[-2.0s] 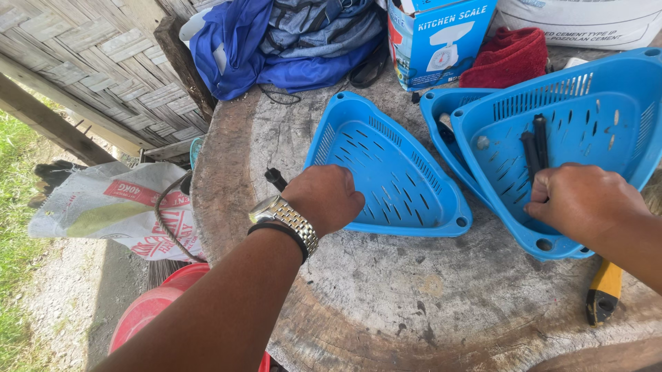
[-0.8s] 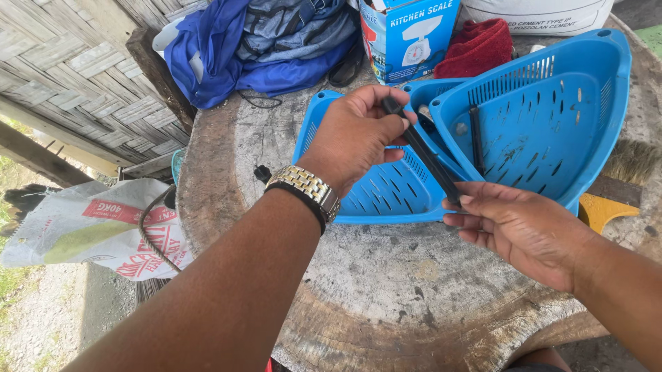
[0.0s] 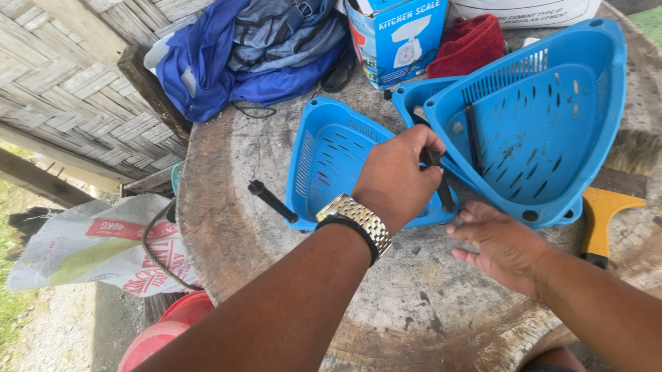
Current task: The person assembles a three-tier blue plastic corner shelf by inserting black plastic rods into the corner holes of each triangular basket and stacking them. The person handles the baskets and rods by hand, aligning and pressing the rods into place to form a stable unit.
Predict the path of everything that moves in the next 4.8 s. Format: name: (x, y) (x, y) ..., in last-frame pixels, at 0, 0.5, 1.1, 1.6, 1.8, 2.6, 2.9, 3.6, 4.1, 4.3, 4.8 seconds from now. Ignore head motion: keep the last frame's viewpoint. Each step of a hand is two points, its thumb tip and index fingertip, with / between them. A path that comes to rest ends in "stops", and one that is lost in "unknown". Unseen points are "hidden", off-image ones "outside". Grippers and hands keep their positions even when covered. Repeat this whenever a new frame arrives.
blue triangular basket: (346, 165) (340, 162) (348, 166) (350, 170) (352, 167) (337, 153) (337, 153) (331, 168) (312, 184) (315, 188) (319, 210)
black plastic rod: (273, 202) (273, 202) (273, 202) (273, 202) (273, 202) (273, 202) (273, 202) (240, 175) (215, 165) (221, 170) (255, 132)
black plastic rod: (439, 178) (441, 181) hidden hidden hidden hidden (421, 199) hidden hidden hidden (216, 302)
left hand: (439, 172)/(438, 150) (443, 188)/(448, 171) (502, 169)/(487, 185) (492, 162)/(473, 186) (483, 165)/(468, 192) (458, 125)/(448, 158) (451, 110)/(437, 152) (428, 245)/(416, 243) (370, 227)/(367, 230) (376, 223)/(358, 204) (346, 262)/(344, 249)
right hand: (447, 226)/(467, 209) (444, 227)/(451, 217) (444, 224)/(435, 224) (445, 215)/(436, 214) (452, 207)/(433, 208) (447, 221)/(429, 215) (440, 226)/(423, 222) (440, 213)/(437, 213) (456, 149)/(459, 152) (462, 149)/(469, 159) (482, 166)/(493, 172)

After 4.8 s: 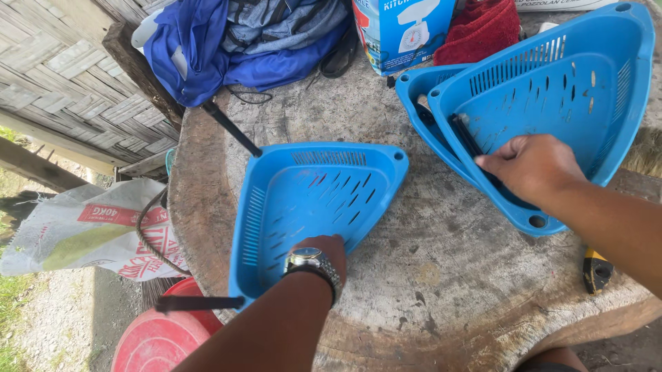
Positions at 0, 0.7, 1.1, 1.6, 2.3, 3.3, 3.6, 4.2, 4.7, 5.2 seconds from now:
blue triangular basket: (308, 207) (320, 208) (313, 193) (315, 198) (308, 195) (268, 219) (273, 231) (324, 336) stops
blue triangular basket: (543, 112) (543, 112) (543, 112) (543, 112) (543, 112) (543, 112) (526, 147) (586, 46) (454, 118) (370, 166)
black plastic rod: (232, 128) (286, 109) (307, 91) (300, 94) (300, 94) (300, 94) (300, 94) (300, 94) hidden hidden
black plastic rod: (200, 303) (181, 265) (173, 216) (159, 227) stops
black plastic rod: (473, 147) (482, 184) (454, 266) (447, 268) (386, 244) (402, 232) (412, 240) (474, 294) stops
left hand: (334, 263)/(333, 249) (370, 258)/(385, 229) (357, 248)/(369, 231) (376, 244)/(382, 241) (381, 246)/(381, 249) (419, 216)/(409, 195) (425, 211)/(423, 187) (430, 149)/(430, 152) (293, 160)/(292, 163) (244, 190)/(240, 188)
right hand: (483, 164)/(496, 170) (473, 168)/(476, 164) (471, 211)/(457, 206) (468, 237)/(461, 219) (432, 217)/(425, 217) (433, 176)/(450, 160) (562, 254)/(526, 220) (537, 166)/(510, 133) (382, 240)/(373, 191) (527, 109)/(537, 104)

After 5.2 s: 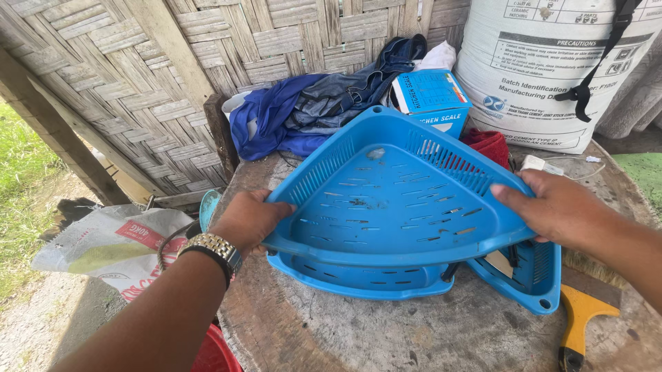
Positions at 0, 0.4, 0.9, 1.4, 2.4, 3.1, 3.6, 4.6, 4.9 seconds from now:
blue triangular basket: (362, 277) (362, 277) (362, 277) (362, 277) (362, 277) (362, 277) (362, 277) (362, 277) (334, 272)
blue triangular basket: (393, 196) (374, 166) (353, 199) (362, 192) (366, 201) (376, 200) (378, 201) (397, 193) (366, 160)
black plastic rod: (257, 202) (257, 202) (257, 202) (257, 202) (257, 202) (257, 202) (257, 202) (278, 239) (286, 203)
black plastic rod: (450, 272) (450, 272) (450, 272) (450, 272) (450, 272) (450, 272) (450, 272) (450, 272) (414, 231)
left hand: (293, 207)/(286, 208) (266, 137)/(251, 163) (264, 185)/(242, 191) (267, 179)/(253, 194) (265, 159)/(256, 199) (276, 186)/(274, 210) (284, 168)/(269, 203) (283, 227)/(292, 223) (319, 172)/(323, 179)
right hand: (496, 191)/(505, 192) (483, 167)/(482, 184) (449, 210)/(448, 221) (477, 189)/(477, 198) (455, 205)/(464, 211) (471, 205)/(486, 215) (472, 209)/(494, 223) (475, 200)/(500, 213) (390, 125)/(389, 147)

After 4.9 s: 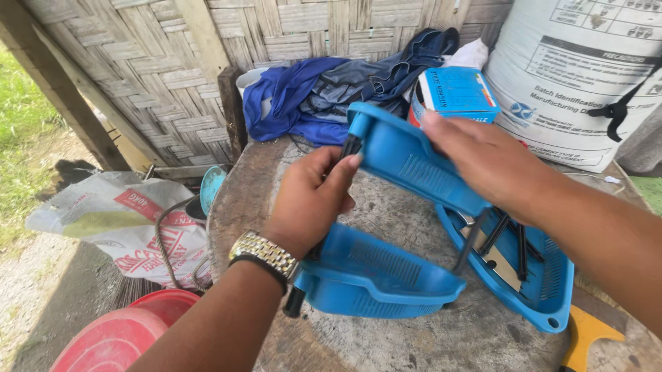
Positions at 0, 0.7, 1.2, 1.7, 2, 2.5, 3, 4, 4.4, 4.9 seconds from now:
blue triangular basket: (372, 277) (385, 311) (423, 305) (414, 285) (433, 302) (418, 317) (358, 327) (475, 345) (489, 340) (416, 305)
blue triangular basket: (414, 157) (427, 154) (433, 156) (440, 144) (443, 142) (439, 178) (436, 222) (473, 218) (490, 239) (439, 181)
black plastic rod: hidden hidden (338, 200) (344, 190) (332, 198) (316, 209) (409, 197) (438, 198) (456, 207) (453, 224)
black plastic rod: (333, 196) (397, 222) (436, 174) (481, 180) (529, 211) (563, 266) (492, 325) (599, 319) (661, 359) (533, 279)
black plastic rod: (469, 244) (453, 264) (464, 255) (437, 243) (425, 239) (352, 239) (309, 212) (349, 242) (374, 253) (340, 209)
left hand: (355, 163)/(356, 170) (431, 158)/(410, 171) (438, 220)/(419, 177) (475, 220)/(456, 169) (391, 136)/(376, 147) (337, 152)/(345, 167) (410, 197)/(388, 185) (450, 214)/(430, 239) (470, 215)/(452, 249) (362, 171)/(343, 182)
right hand: (441, 122)/(427, 144) (412, 191)/(440, 100) (451, 147)/(447, 95) (471, 137)/(499, 95) (511, 121)/(527, 83) (504, 169)/(513, 172) (402, 235)/(425, 151) (417, 190)/(446, 151) (444, 181)/(461, 160) (452, 150)/(452, 125)

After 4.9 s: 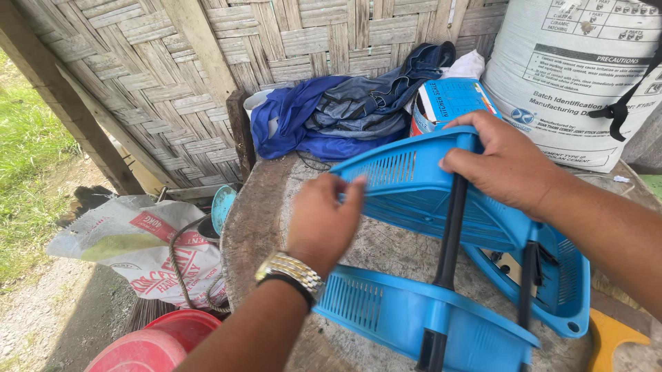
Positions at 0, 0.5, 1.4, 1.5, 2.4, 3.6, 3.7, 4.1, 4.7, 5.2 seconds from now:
blue triangular basket: (419, 315) (399, 304) (469, 319) (464, 318) (336, 238) (343, 246) (345, 243) (399, 289) (446, 302) (446, 302)
blue triangular basket: (434, 191) (415, 171) (460, 168) (461, 168) (366, 175) (374, 190) (374, 188) (392, 212) (407, 225) (413, 219)
black plastic rod: (451, 232) (525, 248) (541, 268) (542, 269) hidden hidden hidden hidden hidden hidden
black plastic rod: (526, 284) (430, 256) hidden hidden (300, 184) hidden hidden hidden (303, 255) (303, 255)
black plastic rod: (338, 222) (303, 182) (425, 152) (426, 154) (399, 271) (442, 294) (442, 293) (466, 304) hidden hidden
left hand: (359, 186)/(342, 197) (322, 175)/(315, 191) (436, 165)/(413, 173) (439, 168)/(416, 175) (403, 274)/(392, 261) (439, 231)/(423, 256) (440, 229)/(424, 256) (400, 202)/(390, 208) (320, 197)/(303, 195) (367, 210)/(340, 162)
right hand: (444, 161)/(443, 136) (494, 172)/(482, 156) (403, 135)/(429, 99) (409, 127)/(432, 100) (397, 250)/(394, 206) (445, 225)/(440, 236) (446, 223)/(440, 234) (461, 234)/(456, 242) (481, 231)/(492, 231) (486, 214)/(485, 231)

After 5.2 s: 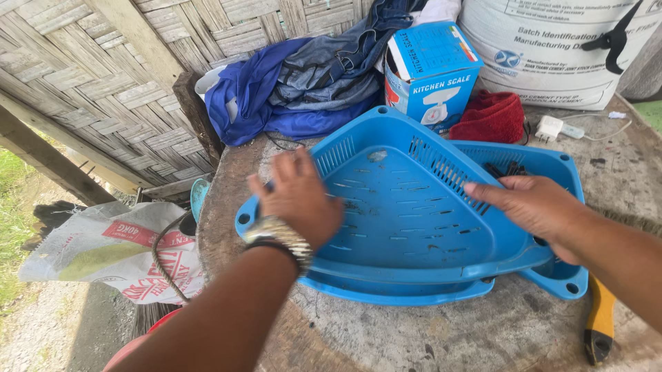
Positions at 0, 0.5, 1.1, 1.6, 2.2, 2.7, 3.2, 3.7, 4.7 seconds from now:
blue triangular basket: (393, 202) (377, 203) (375, 202) (369, 201) (362, 202) (356, 201) (365, 206) stops
black plastic rod: (516, 191) (516, 191) (512, 188) (585, 153) outside (649, 217) outside outside outside
left hand: (340, 202)/(302, 152) (456, 228)/(417, 176) (450, 227)/(411, 177) (449, 228)/(416, 176) (484, 217)/(461, 221) (522, 228)/(505, 206) (562, 259)/(492, 188) (552, 249)/(512, 202) (546, 249)/(523, 208)
right hand: (470, 187)/(471, 203) (524, 225)/(520, 223) (500, 262)/(505, 244) (579, 189)/(558, 187) (529, 225)/(529, 213) (523, 240)/(528, 227) outside/(599, 112) (603, 82)/(606, 148) (591, 128)/(588, 181)

